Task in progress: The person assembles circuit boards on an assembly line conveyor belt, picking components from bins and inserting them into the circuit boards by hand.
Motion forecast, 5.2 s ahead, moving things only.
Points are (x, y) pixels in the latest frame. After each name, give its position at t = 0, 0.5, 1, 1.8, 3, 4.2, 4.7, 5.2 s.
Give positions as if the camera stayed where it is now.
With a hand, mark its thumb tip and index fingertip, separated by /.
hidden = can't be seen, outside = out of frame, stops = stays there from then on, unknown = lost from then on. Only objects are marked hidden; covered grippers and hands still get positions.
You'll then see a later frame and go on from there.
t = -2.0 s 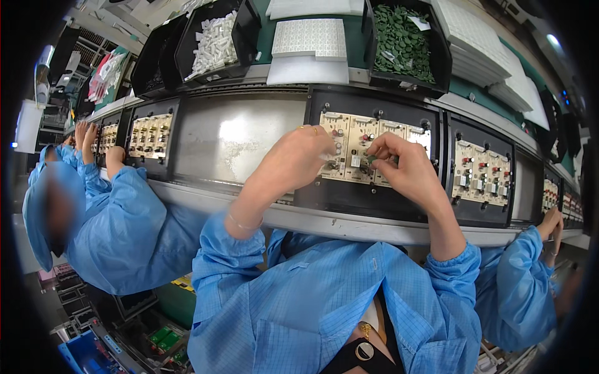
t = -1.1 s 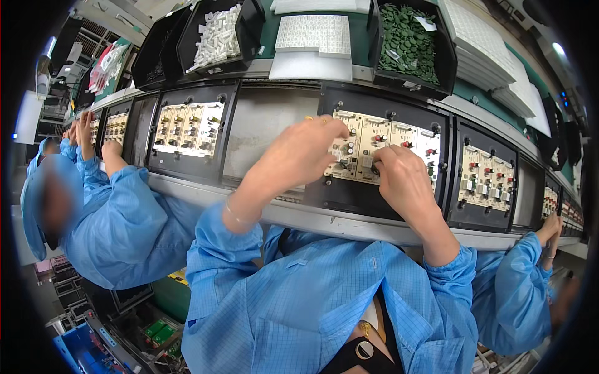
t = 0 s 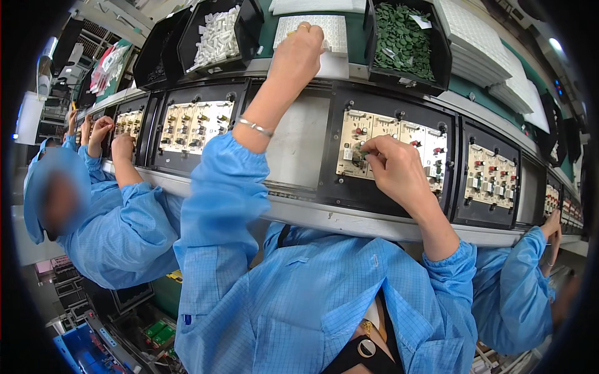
small white block component: hidden (275, 129) (249, 169) (304, 201) (241, 138) hidden (257, 140) (257, 140)
bunch of green disc components: hidden hidden hidden hidden (336, 34) (286, 124) (275, 132) (279, 143)
left hand: (320, 50)/(317, 43) (275, 134)/(270, 123) (250, 175)/(246, 159) (303, 206)/(307, 192) (239, 145)/(243, 132) (259, 147)/(259, 141) (232, 141)/(237, 127) (242, 142)/(248, 130)
right hand: (371, 156)/(368, 148) (367, 158)/(365, 153) (366, 156)/(362, 147) (350, 46)/(349, 22) (336, 28)/(330, 26) (286, 131)/(289, 117) (281, 133)/(280, 125) (283, 140)/(281, 135)

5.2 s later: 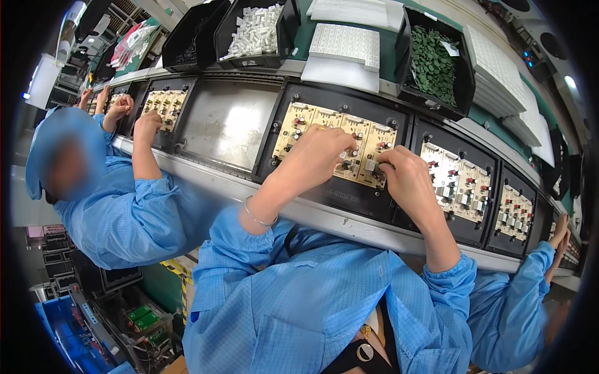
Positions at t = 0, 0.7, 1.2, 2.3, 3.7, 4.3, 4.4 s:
bunch of green disc components: (379, 167) (367, 155) hidden (350, 167) (367, 162) (387, 164) (386, 165)
left hand: (342, 159)/(351, 148) (338, 159)/(348, 150) (334, 159)/(344, 151) (357, 71)/(362, 65) (360, 134)/(369, 107) (361, 140)/(367, 124) (358, 142)/(365, 128)
right hand: (384, 166)/(382, 161) (369, 159)/(360, 152) (371, 158)/(359, 144) (353, 169)/(345, 160) (368, 169)/(366, 159) (392, 167)/(389, 157) (394, 167)/(391, 157)

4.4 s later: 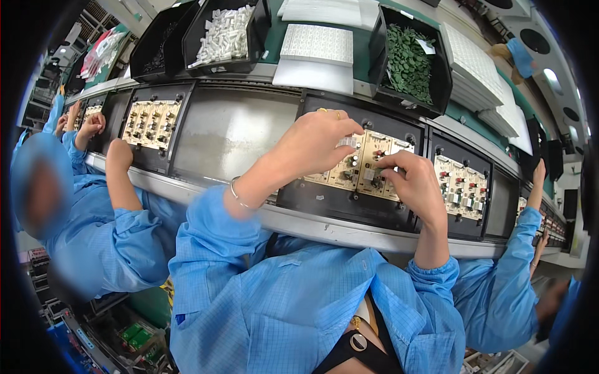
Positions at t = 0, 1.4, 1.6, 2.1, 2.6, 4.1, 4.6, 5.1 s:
small white block component: (347, 143) hidden hidden hidden hidden (354, 167) (370, 182) (370, 182)
bunch of green disc components: (378, 172) (392, 164) (396, 160) (405, 152) (407, 142) (388, 179) hidden hidden
left hand: (350, 150)/(356, 134) (354, 175)/(357, 169) (356, 175)/(357, 171) (357, 178)/(362, 172) (359, 182)/(367, 174) (353, 172)/(365, 154) (328, 280)/(333, 276) (281, 294)/(292, 286)
right hand: (386, 173)/(383, 163) (395, 171)/(395, 164) (396, 163)/(391, 151) (405, 153)/(398, 131) (405, 142)/(400, 135) (393, 176)/(393, 174) (399, 174)/(397, 171) (387, 175)/(388, 170)

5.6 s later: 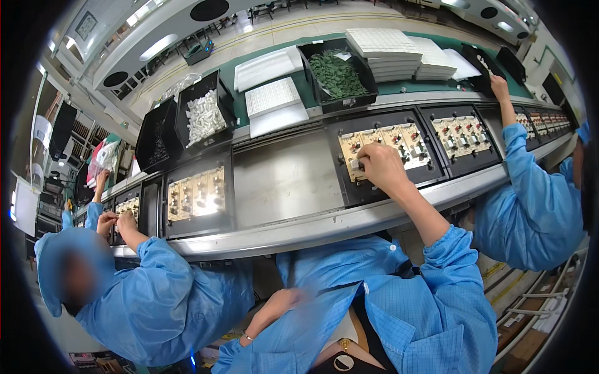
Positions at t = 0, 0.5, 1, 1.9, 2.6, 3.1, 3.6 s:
left hand: (302, 303)/(303, 297) (306, 307)/(308, 301) (325, 283)/(318, 276) (333, 253)/(331, 245) (330, 257)/(327, 248) (331, 257)/(324, 248) (326, 266)/(317, 252)
right hand: (364, 158)/(362, 156) (368, 159)/(366, 156) (369, 286)/(364, 275) (337, 255)/(340, 250) (330, 254)/(331, 257) (329, 255)/(331, 252) (334, 261)/(328, 250)

